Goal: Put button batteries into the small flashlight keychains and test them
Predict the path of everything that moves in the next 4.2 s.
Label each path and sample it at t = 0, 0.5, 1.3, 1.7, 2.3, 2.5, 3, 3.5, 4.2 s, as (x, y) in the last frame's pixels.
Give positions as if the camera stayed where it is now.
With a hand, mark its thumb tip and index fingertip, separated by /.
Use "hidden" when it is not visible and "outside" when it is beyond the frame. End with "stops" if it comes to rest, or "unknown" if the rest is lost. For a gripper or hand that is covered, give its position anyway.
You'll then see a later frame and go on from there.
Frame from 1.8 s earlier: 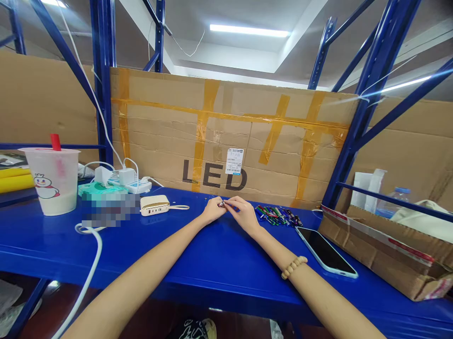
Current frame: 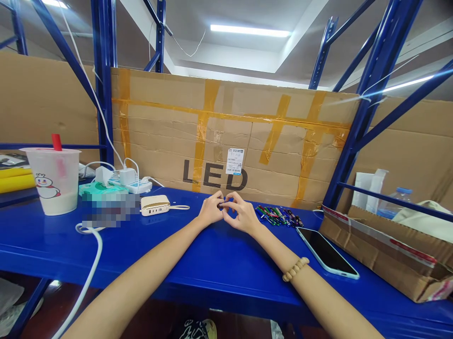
small purple flashlight body: (220, 205) (213, 199) (226, 204) stops
left hand: (226, 206)/(224, 211) (210, 204)/(215, 203) (222, 207)/(227, 208) (223, 209)/(228, 210) (220, 208)/(224, 210) (221, 207)/(225, 209) stops
right hand: (224, 211)/(220, 208) (227, 216)/(228, 201) (235, 214)/(229, 199) (234, 214)/(230, 202) (231, 204)/(229, 196) (230, 205)/(227, 196) (230, 206)/(226, 198) (230, 205)/(227, 196) (229, 207)/(224, 200)

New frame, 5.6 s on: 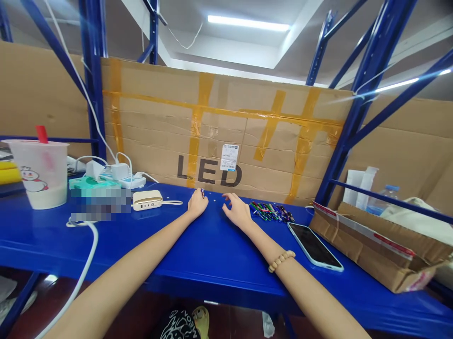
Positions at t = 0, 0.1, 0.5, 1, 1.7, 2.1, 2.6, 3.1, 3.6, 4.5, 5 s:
small purple flashlight body: (203, 194) (201, 194) (207, 196) (211, 196) (212, 200) (213, 201) (207, 195) (189, 185) (189, 184) (212, 194) (218, 197)
left hand: (203, 197)/(204, 196) (200, 198)/(203, 197) (205, 201)/(207, 201) (208, 202)/(210, 201) (209, 204)/(210, 204) (210, 205)/(211, 206) (205, 202)/(207, 200) (191, 186)/(193, 185) (193, 181)/(193, 185) (215, 195)/(213, 198) (220, 199)/(220, 201)
right hand: (226, 204)/(222, 197) (226, 206)/(222, 201) (216, 205)/(212, 203) (215, 206)/(216, 206) (218, 198)/(217, 198) (216, 203)/(214, 205) (236, 193)/(235, 196) (234, 215)/(235, 214) (244, 192)/(242, 192) (231, 192)/(229, 192) (223, 195)/(220, 196)

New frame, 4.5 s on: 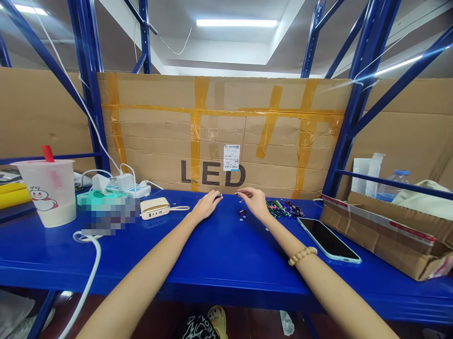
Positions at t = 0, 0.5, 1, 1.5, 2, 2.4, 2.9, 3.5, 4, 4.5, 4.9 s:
small purple flashlight body: (219, 196) (226, 199) (229, 207) (229, 199) (223, 194) (222, 193) (225, 197) (228, 204) (230, 202) stops
left hand: (221, 197)/(221, 201) (228, 201)/(228, 203) (230, 210)/(229, 211) (231, 200)/(232, 204) (223, 194)/(227, 196) (223, 196)/(229, 195) (225, 200)/(230, 200) (226, 207)/(228, 209) (227, 205)/(230, 207) (226, 205)/(229, 205) (228, 204)/(229, 202)
right hand: (238, 192)/(236, 193) (230, 197)/(227, 198) (232, 206)/(236, 211) (232, 196)/(236, 207) (235, 193)/(236, 203) (234, 192)/(234, 200) (231, 194)/(231, 201) (231, 202)/(235, 209) (231, 201)/(237, 211) (232, 201)/(237, 211) (229, 197)/(235, 207)

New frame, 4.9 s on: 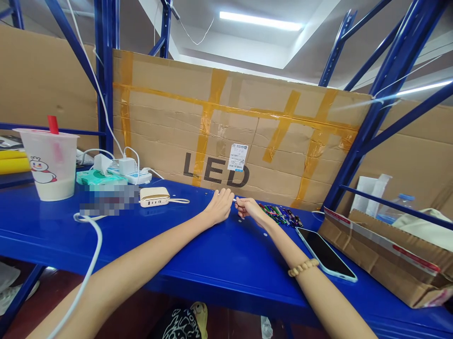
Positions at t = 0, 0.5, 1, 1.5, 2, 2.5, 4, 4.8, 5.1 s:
small purple flashlight body: (234, 199) (234, 203) (225, 197) (220, 198) (220, 198) (220, 197) (225, 197) stops
purple flashlight cap with keychain: (241, 216) (241, 216) (241, 216) (241, 214) (240, 212) (236, 212) (234, 204) (234, 202) (236, 193)
left hand: (229, 203)/(230, 201) (234, 209)/(234, 205) (224, 203)/(225, 203) (221, 201)/(221, 200) (221, 201)/(221, 200) (221, 201)/(221, 200) (229, 198)/(226, 199) (230, 199)/(227, 202) (228, 201)/(228, 203)
right hand: (232, 196)/(236, 207) (235, 200)/(238, 209) (241, 201)/(242, 204) (240, 214)/(238, 212) (238, 214)/(239, 214) (236, 213)/(237, 216) (230, 207)/(228, 207) (234, 203)/(234, 211) (238, 194)/(235, 197)

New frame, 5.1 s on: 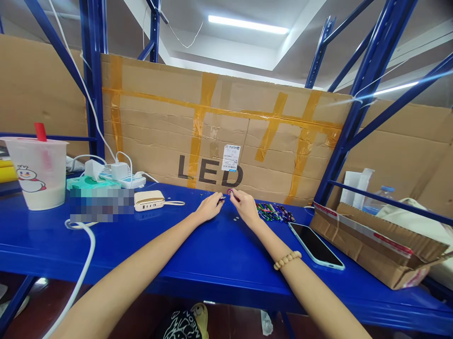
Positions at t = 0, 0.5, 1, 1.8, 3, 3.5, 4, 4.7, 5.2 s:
purple flashlight cap with keychain: (229, 193) (227, 196) (228, 200) (228, 198) (222, 198) (222, 203) (221, 205) (226, 208) (232, 204)
right hand: (232, 194)/(229, 197) (227, 198)/(226, 202) (229, 200)/(227, 206) (228, 193)/(223, 198) (224, 194)/(222, 196) (222, 197)/(221, 198) (221, 202)/(222, 207) (223, 200)/(230, 213) (229, 199)/(233, 210)

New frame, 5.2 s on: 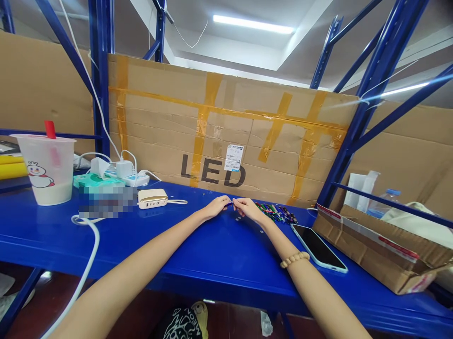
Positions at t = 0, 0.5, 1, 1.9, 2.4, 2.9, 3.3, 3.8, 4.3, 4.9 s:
small purple flashlight body: (231, 201) (227, 200) (224, 206) (223, 203) (220, 200) (217, 198) (215, 197) (219, 196) (223, 199) (224, 199)
purple flashlight cap with keychain: (234, 204) (232, 201) (229, 205) (227, 210) (227, 206) (224, 210) (228, 207) (227, 203) (226, 206) (225, 207)
left hand: (230, 199)/(231, 207) (231, 200)/(232, 203) (227, 200)/(223, 211) (224, 198)/(222, 211) unknown
right hand: (231, 199)/(236, 211) (231, 199)/(232, 199) (227, 204)/(227, 205) (223, 203)/(229, 216) (227, 208)/(226, 202) (225, 212)/(226, 213) (226, 207)/(225, 208) (224, 208)/(222, 203) (222, 209)/(226, 216) (223, 210)/(227, 217)

